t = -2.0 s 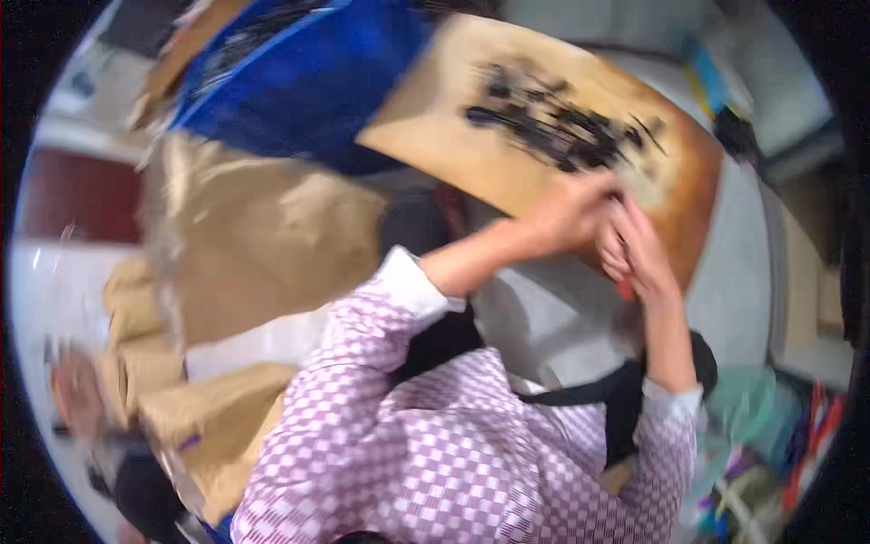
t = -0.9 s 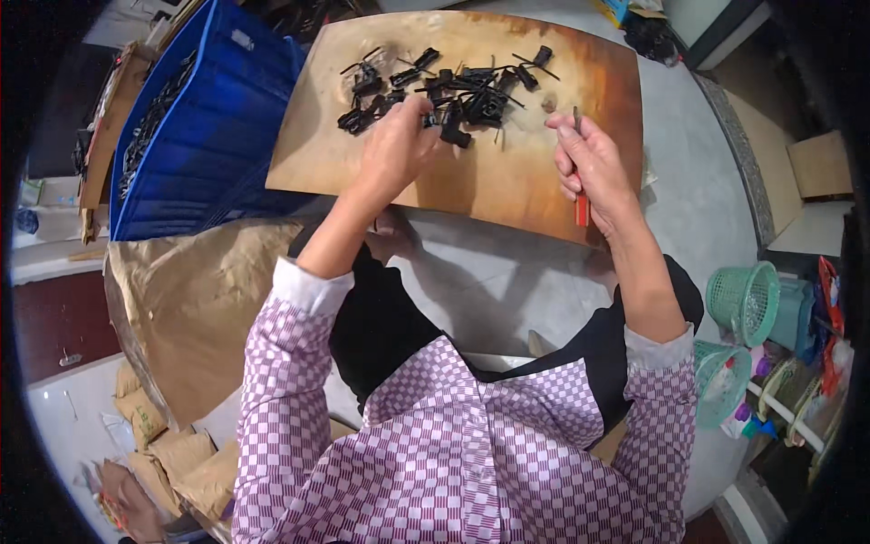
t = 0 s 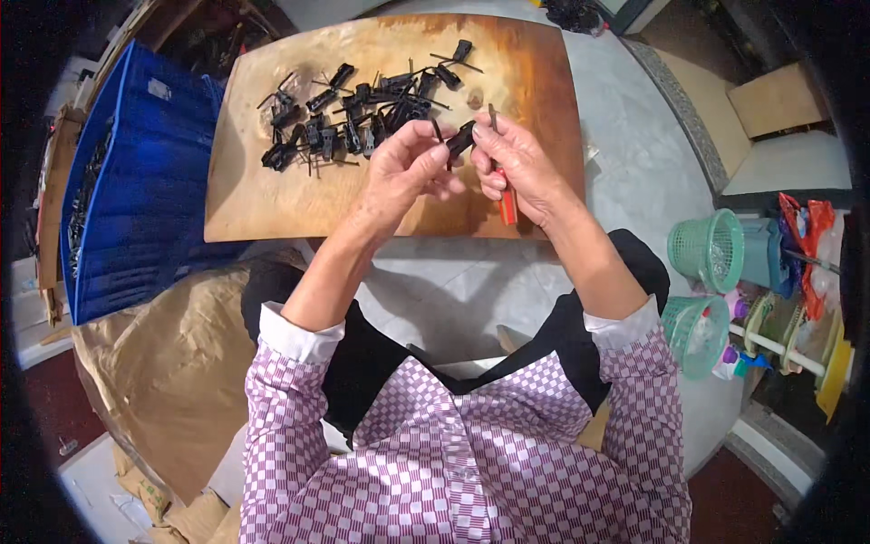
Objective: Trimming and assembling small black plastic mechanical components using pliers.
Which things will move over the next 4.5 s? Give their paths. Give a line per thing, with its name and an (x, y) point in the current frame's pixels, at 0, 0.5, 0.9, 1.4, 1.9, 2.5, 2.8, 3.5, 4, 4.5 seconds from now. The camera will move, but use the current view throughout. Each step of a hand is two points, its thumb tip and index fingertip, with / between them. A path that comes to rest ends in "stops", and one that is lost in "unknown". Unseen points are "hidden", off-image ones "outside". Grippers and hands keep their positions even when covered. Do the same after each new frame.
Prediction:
red-handled trimming knife: (503, 180) (507, 177) (502, 176) (490, 201) (490, 208) (489, 213) (501, 197) (504, 181) (500, 192) (463, 167)
black plastic clip part: (459, 140) (466, 149) (463, 153) (447, 136) (455, 136) (444, 143) (431, 118) (455, 148) (454, 167) (442, 156)
left hand: (449, 151)/(448, 141) (457, 158)/(452, 153) (461, 165)/(452, 165) (452, 149)/(449, 131) (457, 153)/(460, 123) (443, 146)/(452, 117) (439, 133)/(435, 101) (442, 147)/(458, 120) (468, 182)/(471, 140) (456, 171)/(451, 146)
right hand: (477, 128)/(468, 130) (476, 140)/(459, 137) (471, 149)/(457, 146) (468, 139)/(453, 135) (462, 146)/(450, 137) (456, 146)/(443, 144) (465, 136)/(455, 132) (475, 139)/(469, 136) (461, 163)/(464, 165) (461, 162)/(456, 177)

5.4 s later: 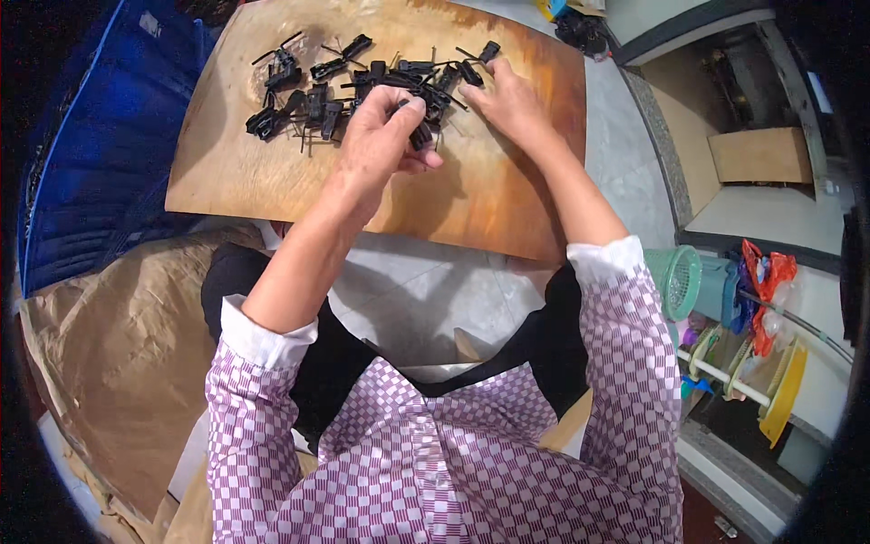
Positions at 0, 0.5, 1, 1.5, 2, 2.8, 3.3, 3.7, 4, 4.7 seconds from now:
red-handled trimming knife: hidden hidden hidden (491, 164) (475, 172) (512, 205) (518, 204) (518, 200) (506, 211) (496, 220)
black plastic clip part: (419, 132) (418, 181) (421, 216) (435, 174) (429, 174) (418, 174) (429, 206) hidden hidden hidden
black plastic clip part: (470, 73) (490, 124) (475, 196) (464, 160) (463, 164) (454, 139) (479, 177) (479, 167) (474, 140) (488, 144)
left hand: (425, 104)/(418, 111) (436, 123)/(447, 140) (471, 181)/(493, 171) (478, 177)/(472, 147) (472, 180)/(467, 146) (451, 129)/(463, 106) (477, 166)/(503, 148) (485, 178)/(502, 147) (470, 157)/(481, 125) (479, 155)/(491, 122)
right hand: (467, 84)/(490, 68) (495, 139)/(501, 117) (495, 189)/(480, 159) (495, 168)/(482, 167) (478, 177)/(475, 189) (491, 152)/(476, 148) (495, 159)/(479, 153) (487, 155)/(483, 149) (501, 147)/(475, 158) (490, 156)/(472, 157)

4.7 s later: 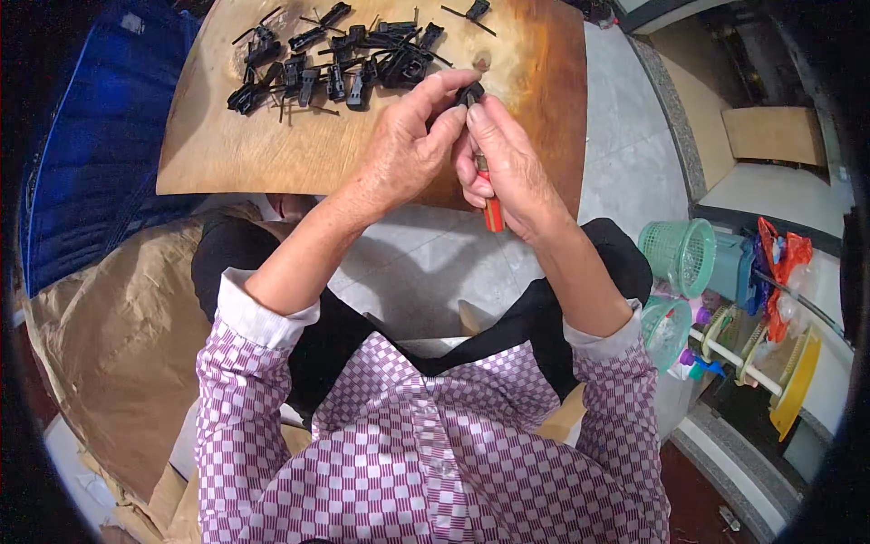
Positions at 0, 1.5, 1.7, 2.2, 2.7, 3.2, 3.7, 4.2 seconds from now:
red-handled trimming knife: (485, 180) (518, 85) (507, 37) hidden hidden hidden (484, 186) (481, 185)
black plastic clip part: (477, 10) (477, 10) (477, 10) (457, 30) (457, 79) (438, 75) (451, 95) (445, 103)
right hand: (474, 110)/(456, 113) (487, 87)/(487, 80) (494, 46)/(501, 37) (481, 59)/(484, 60) (464, 128)/(465, 96) (468, 115)/(464, 96) (464, 108)/(449, 94) (458, 111)/(443, 109)

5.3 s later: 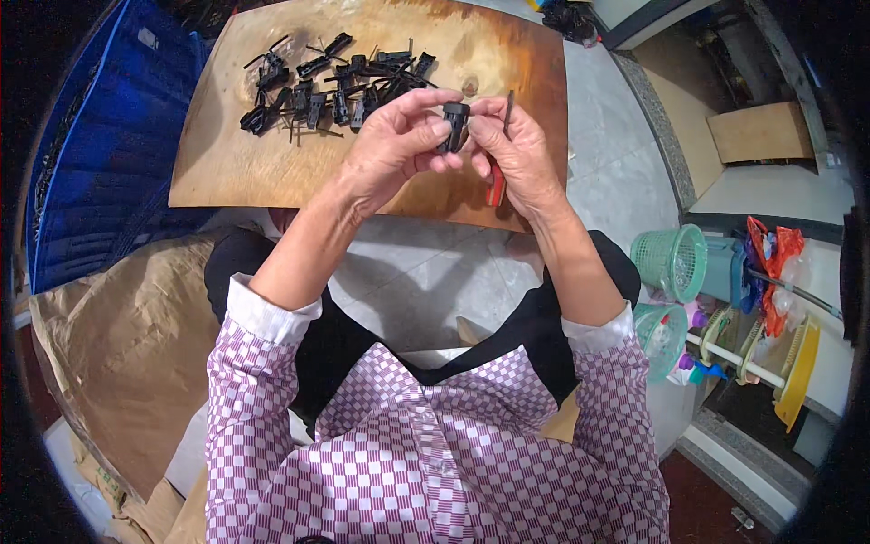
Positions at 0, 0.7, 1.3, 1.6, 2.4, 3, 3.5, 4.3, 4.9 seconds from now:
red-handled trimming knife: (500, 160) (485, 202) (434, 141) (445, 140) (475, 137) (467, 141) (450, 149) (487, 176) (501, 181)
black plastic clip part: (454, 125) (436, 133) (420, 134) (394, 110) (400, 167) (406, 183) (403, 172) (398, 155) (411, 187)
black plastic clip part: (424, 64) (424, 64) (424, 64) (424, 64) (419, 108) (430, 127) (436, 142) (415, 103) (455, 152)
left hand: (445, 125)/(457, 99) (452, 153)/(452, 124) (432, 150)/(424, 124) (413, 112)/(402, 110) (434, 120)/(445, 119) (451, 140)/(443, 118) (451, 153)/(443, 129) (427, 108)/(429, 82) (448, 147)/(473, 126)
right hand: (474, 120)/(470, 116) (462, 136)/(451, 151) (433, 144)/(425, 148) (430, 109)/(427, 114) (453, 146)/(458, 146) (464, 148)/(460, 148) (453, 153)/(454, 163) (465, 125)/(455, 131) (473, 137)/(462, 141)

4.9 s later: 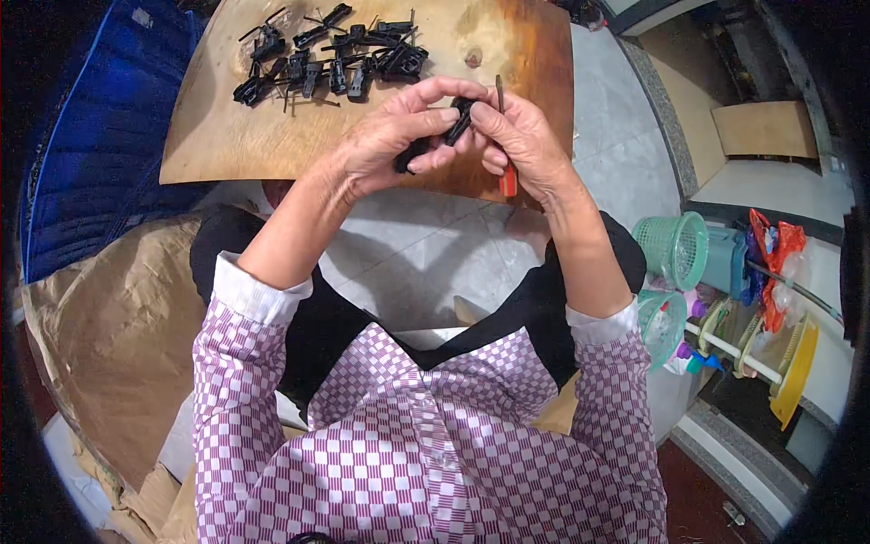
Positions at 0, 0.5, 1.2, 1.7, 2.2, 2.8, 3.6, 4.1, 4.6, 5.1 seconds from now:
red-handled trimming knife: (506, 152) (496, 162) (477, 169) (481, 198) (482, 155) (482, 112) (473, 134) (448, 107) (466, 140) (482, 173)
black plastic clip part: (458, 120) (454, 102) (457, 95) hidden hidden hidden hidden hidden hidden hidden
black plastic clip part: hidden hidden hidden hidden hidden (396, 76) (424, 100) (423, 102) (425, 109) (415, 71)
left hand: (451, 114)/(477, 95) (458, 122)/(471, 92) (451, 109)/(461, 81) (373, 148)/(392, 109) (53, 388)/(43, 373) (395, 99)/(392, 68) (437, 112)/(439, 71) (441, 121)/(437, 98) (434, 126)/(431, 101) (425, 86)/(423, 63)
right hand: (477, 105)/(465, 110) (469, 99)/(456, 102) (460, 105)/(445, 104) (443, 131)/(419, 128) (433, 102)/(436, 87) (443, 76)/(442, 83) (433, 92)/(433, 103) (452, 109)/(442, 122) (441, 121)/(436, 126) (454, 92)/(443, 95)

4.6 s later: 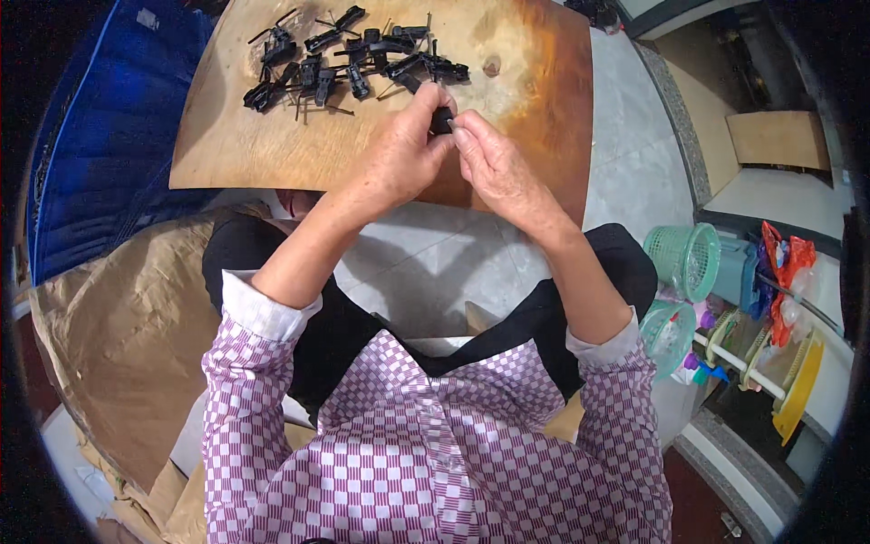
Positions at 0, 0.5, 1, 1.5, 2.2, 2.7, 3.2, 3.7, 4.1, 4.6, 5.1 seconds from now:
red-handled trimming knife: (483, 154) (499, 188) (505, 159) (506, 170) (496, 134) (483, 181) (486, 191) hidden hidden hidden hidden
black plastic clip part: (442, 120) (431, 80) (440, 114) (459, 140) (453, 127) (455, 109) (458, 107) (402, 79) (350, 76) (373, 130) (403, 172)
black plastic clip part: (409, 83) (409, 83) (409, 83) (409, 83) (409, 83) (409, 83) (409, 83) (409, 83) (428, 88) (447, 104) (452, 149)
left hand: (451, 137)/(447, 111) (442, 96)/(440, 72) (442, 108)/(457, 86) (461, 133)/(484, 112) (460, 142)/(480, 110) (454, 122)/(464, 89) (457, 124)/(468, 92) (410, 99)/(417, 61) (349, 70)/(358, 51) (395, 77)/(400, 94) (445, 126)/(462, 135)
right hand: (458, 133)/(453, 137) (472, 104)/(460, 106) (479, 106)/(469, 96) (474, 124)/(448, 108) (461, 117)/(449, 100) (469, 115)/(450, 125) (467, 118)/(451, 123) (456, 104)/(450, 99) (430, 105)/(440, 82) (461, 117)/(459, 93) (479, 150)/(466, 127)

